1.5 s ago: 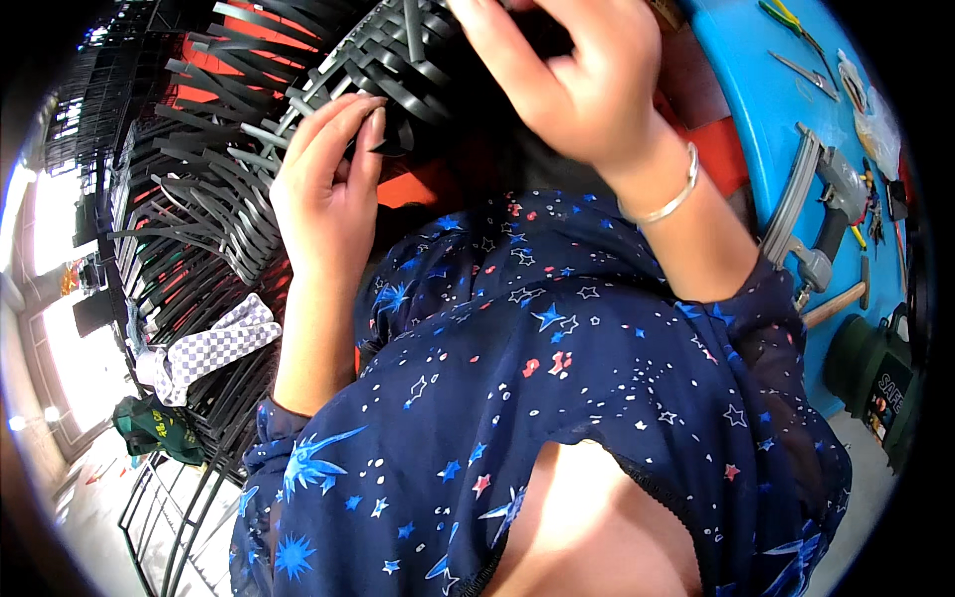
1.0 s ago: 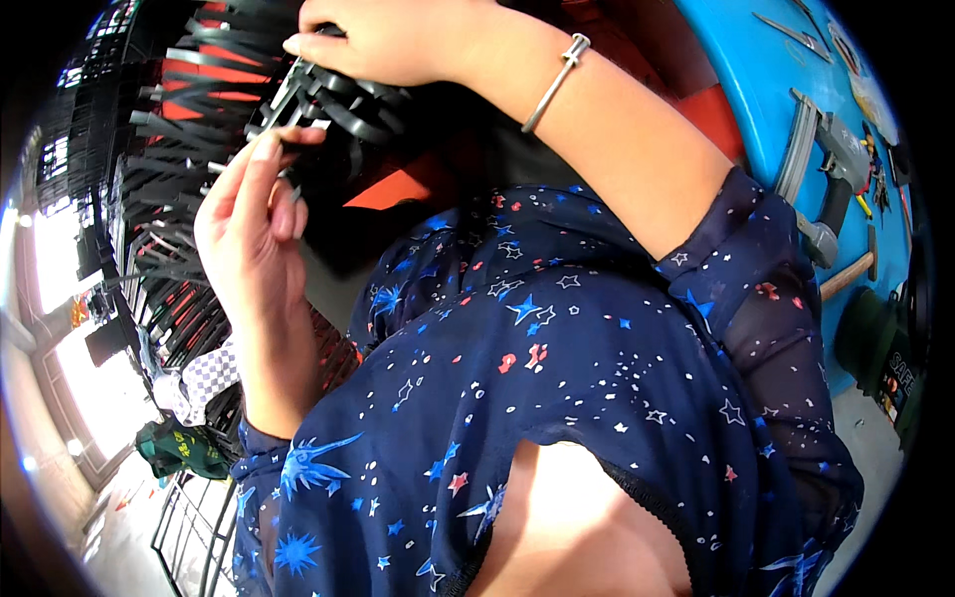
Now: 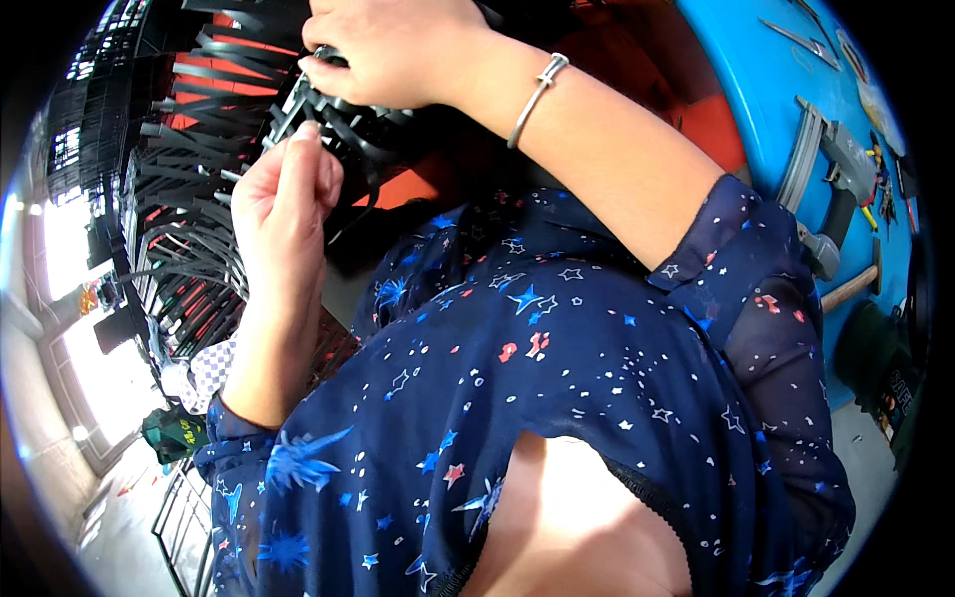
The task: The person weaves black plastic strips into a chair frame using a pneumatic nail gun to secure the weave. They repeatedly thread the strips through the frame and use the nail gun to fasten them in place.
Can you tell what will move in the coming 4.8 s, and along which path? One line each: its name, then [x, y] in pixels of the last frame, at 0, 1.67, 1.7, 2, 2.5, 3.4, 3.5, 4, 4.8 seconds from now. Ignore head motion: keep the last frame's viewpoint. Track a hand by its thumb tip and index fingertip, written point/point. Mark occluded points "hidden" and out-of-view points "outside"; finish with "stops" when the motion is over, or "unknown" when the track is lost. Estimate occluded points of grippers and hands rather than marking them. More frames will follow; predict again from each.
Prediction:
black woven chair frame: [328, 107] [363, 75] [363, 75] [363, 75] [373, 72] [389, 64] [393, 59] [413, 53] [404, 61]
black plastic strip: hidden [375, 129] [396, 144] [461, 194] [462, 131] [465, 86] [474, 89] [472, 163] [347, 77]
left hand: [307, 121]/[320, 188] [382, 184]/[371, 141] [393, 188]/[384, 145] [432, 212]/[429, 173] [389, 161]/[385, 128] [382, 108]/[355, 71] [384, 109]/[362, 71] [378, 109]/[368, 95] [297, 59]/[299, 54]
right hand: [309, 65]/[339, 47] [472, 180]/[430, 174] [475, 180]/[434, 174] [500, 187]/[467, 178] [427, 99]/[411, 63] [441, 87]/[390, 55] [442, 87]/[407, 66] [460, 116]/[449, 110] [427, 123]/[401, 112]

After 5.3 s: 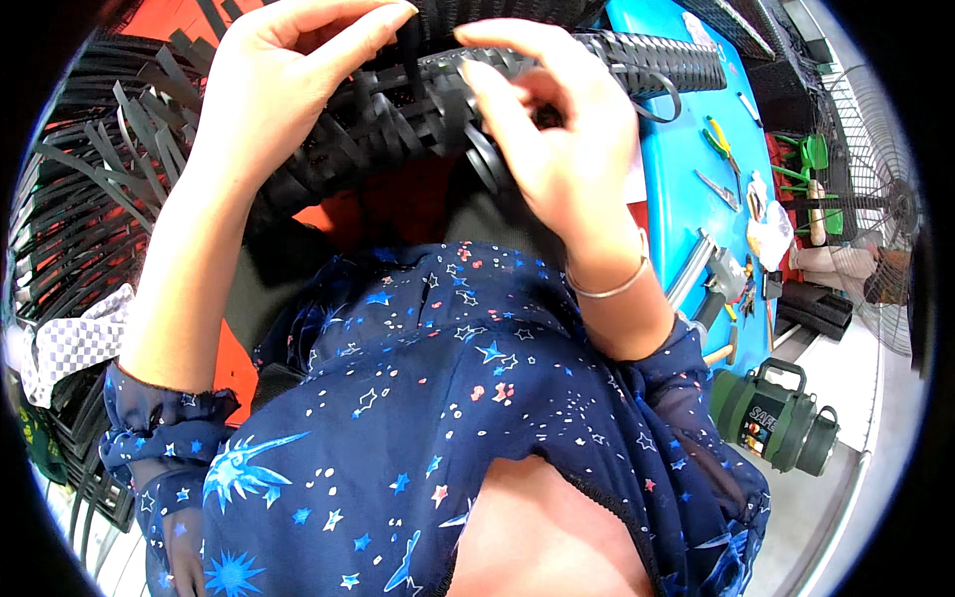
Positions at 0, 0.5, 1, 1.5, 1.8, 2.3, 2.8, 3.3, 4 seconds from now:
black woven chair frame: [425, 93] [435, 94] [446, 90] [442, 91] [429, 75] [425, 82] [420, 72] [415, 40] [409, 89]
black plastic strip: [412, 67] [444, 148] [439, 142] [450, 123] [417, 86] [420, 90] [413, 82] [394, 56] [416, 73]
left hand: [390, 26]/[392, 25] [366, 104]/[383, 72] [380, 108]/[380, 87] [377, 114]/[380, 94] [376, 100]/[375, 81] [372, 84]/[369, 53] [378, 74]/[372, 59] [374, 81]/[376, 60] [365, 101]/[377, 73]
right hand: [470, 74]/[468, 42] [462, 184]/[458, 192] [446, 172]/[451, 163] [465, 139]/[452, 147] [425, 110]/[433, 109] [422, 122]/[436, 136] [416, 105]/[427, 115] [402, 76]/[425, 91] [433, 104]/[438, 97]

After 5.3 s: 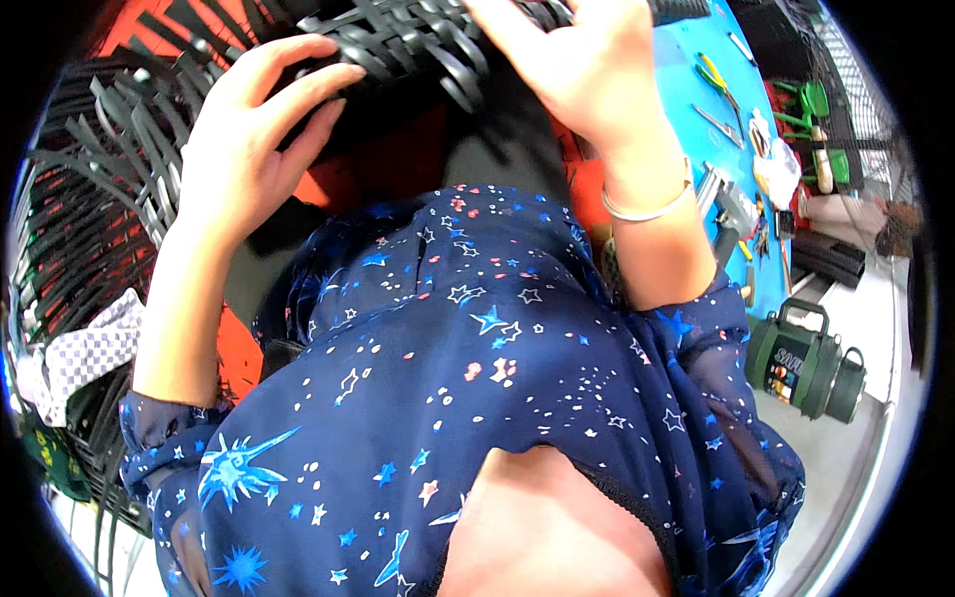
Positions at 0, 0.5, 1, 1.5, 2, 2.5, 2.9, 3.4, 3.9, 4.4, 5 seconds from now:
black woven chair frame: [403, 33] outside outside outside outside outside outside outside outside outside outside
left hand: [320, 106]/[348, 67] [285, 10]/outside outside outside [302, 36]/outside [291, 65]/[304, 12] [267, 72]/[269, 18] [267, 57]/[267, 10] [276, 31]/[259, 2] [278, 21]/outside [259, 22]/[243, 8]
right hand: outside [501, 81]/[508, 68] [447, 153]/[447, 139] [431, 148]/[432, 142] [402, 107]/[400, 95] [361, 22]/outside [334, 31]/[340, 6] [363, 30]/outside [332, 13]/outside [325, 4]/outside [319, 12]/outside

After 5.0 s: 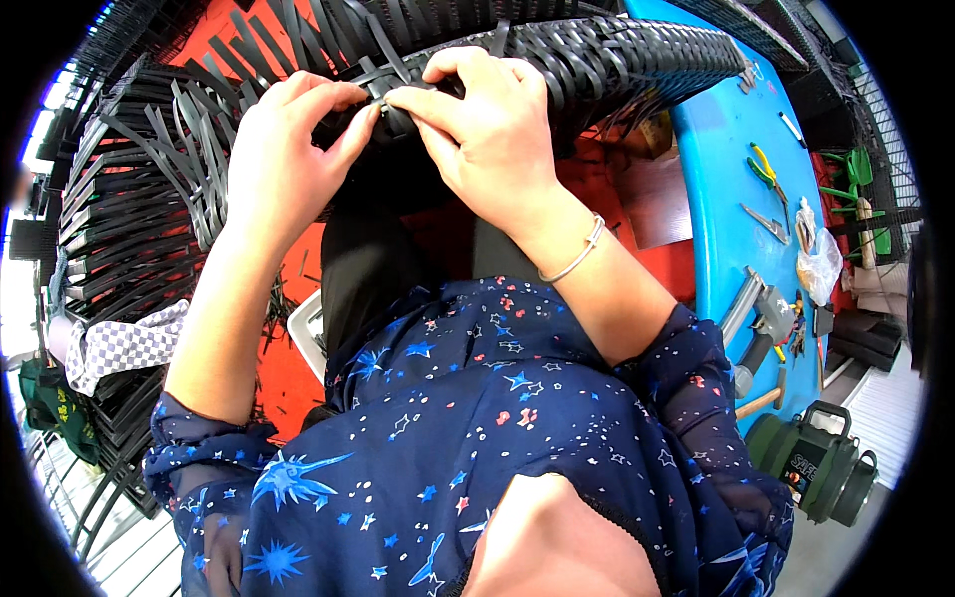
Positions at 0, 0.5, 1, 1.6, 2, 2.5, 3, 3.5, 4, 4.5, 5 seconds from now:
black woven chair frame: [403, 72] [401, 69] [397, 78] [393, 70] [375, 69] [372, 68] [371, 69] [365, 82] [390, 78] [404, 83] [397, 136]
left hand: [369, 115]/[355, 97] [361, 98]/[348, 93] [364, 116]/[356, 96] [375, 133]/[368, 108] [336, 94]/[352, 96] [350, 101]/[354, 98] [355, 97]/[363, 94] [363, 116]/[362, 126] [385, 149]/[382, 134] [415, 189]/[420, 156] [434, 232]/[437, 210]
right hand: [420, 119]/[403, 102] [409, 120]/[396, 107] [405, 130]/[397, 103] [394, 121]/[386, 97] [379, 120]/[375, 97] [377, 120]/[371, 95] [383, 122]/[373, 94] [389, 131]/[380, 98] [425, 122]/[418, 89] [437, 119]/[451, 87] [447, 192]/[450, 112]

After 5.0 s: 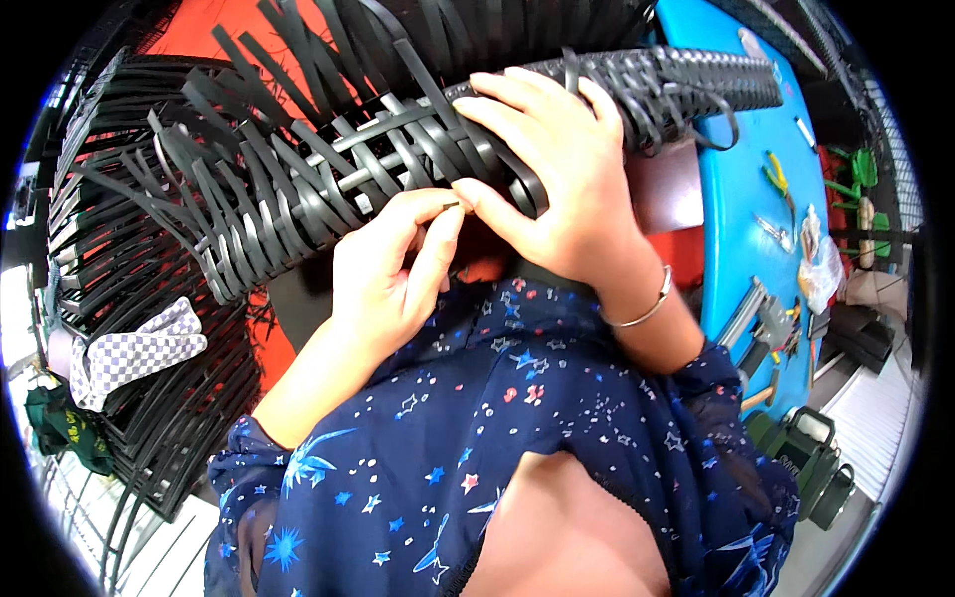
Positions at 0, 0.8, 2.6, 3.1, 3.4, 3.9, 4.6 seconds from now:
black woven chair frame: [425, 134] [450, 202] [459, 134] [449, 88] [443, 75] [442, 66] [471, 105]
left hand: [456, 223]/[459, 202] [412, 314]/[444, 313] [394, 179]/[405, 144] [382, 136]/[387, 103] [385, 119]/[384, 88] [373, 122]/[370, 79] [421, 157]/[407, 121]
right hand: [469, 187]/[475, 114] [475, 262]/[466, 193] [494, 222]/[487, 157] [449, 161]/[440, 112] [452, 133]/[438, 90] [399, 167]/[374, 101] [462, 169]/[462, 130]

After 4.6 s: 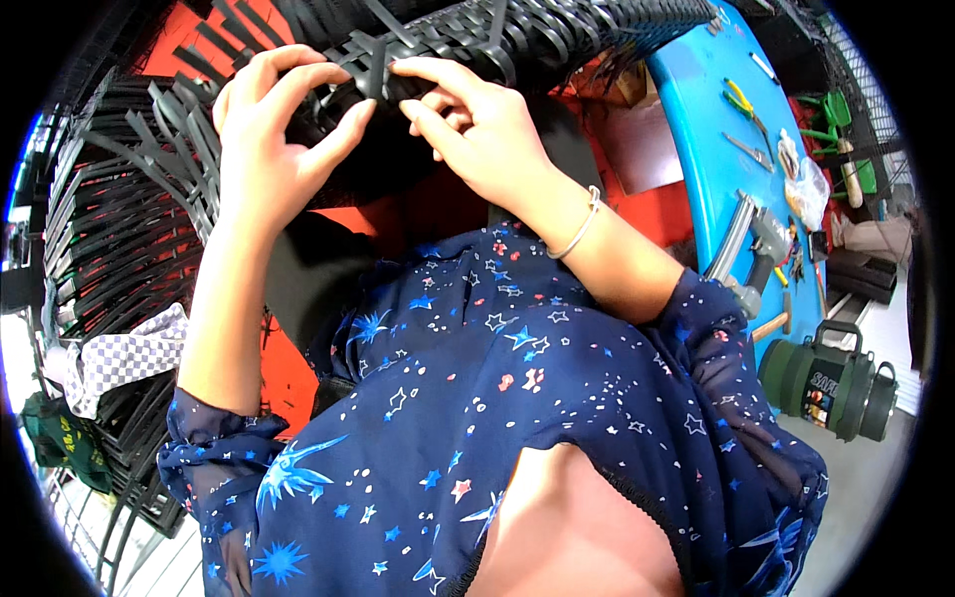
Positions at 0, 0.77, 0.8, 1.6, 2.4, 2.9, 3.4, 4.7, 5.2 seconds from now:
black woven chair frame: [403, 48] [407, 64] [406, 66] [399, 78] [403, 71] [379, 115] [350, 95] [434, 132] [451, 128]
left hand: [358, 111]/[338, 75] [381, 130]/[370, 104] [381, 132]/[374, 105] [343, 134]/[355, 113] [339, 155]/[345, 102] [280, 249]/[184, 207] [269, 205]/[206, 185] [288, 407]/[232, 361] [390, 260]/[400, 195]
right hand: [405, 116]/[398, 77] [401, 127]/[403, 105] [402, 129]/[404, 107] [448, 192]/[439, 177] [459, 201]/[452, 186] [543, 123]/[570, 34] [558, 43]/outside [595, 71]/[583, 21] [591, 102]/[593, 45]

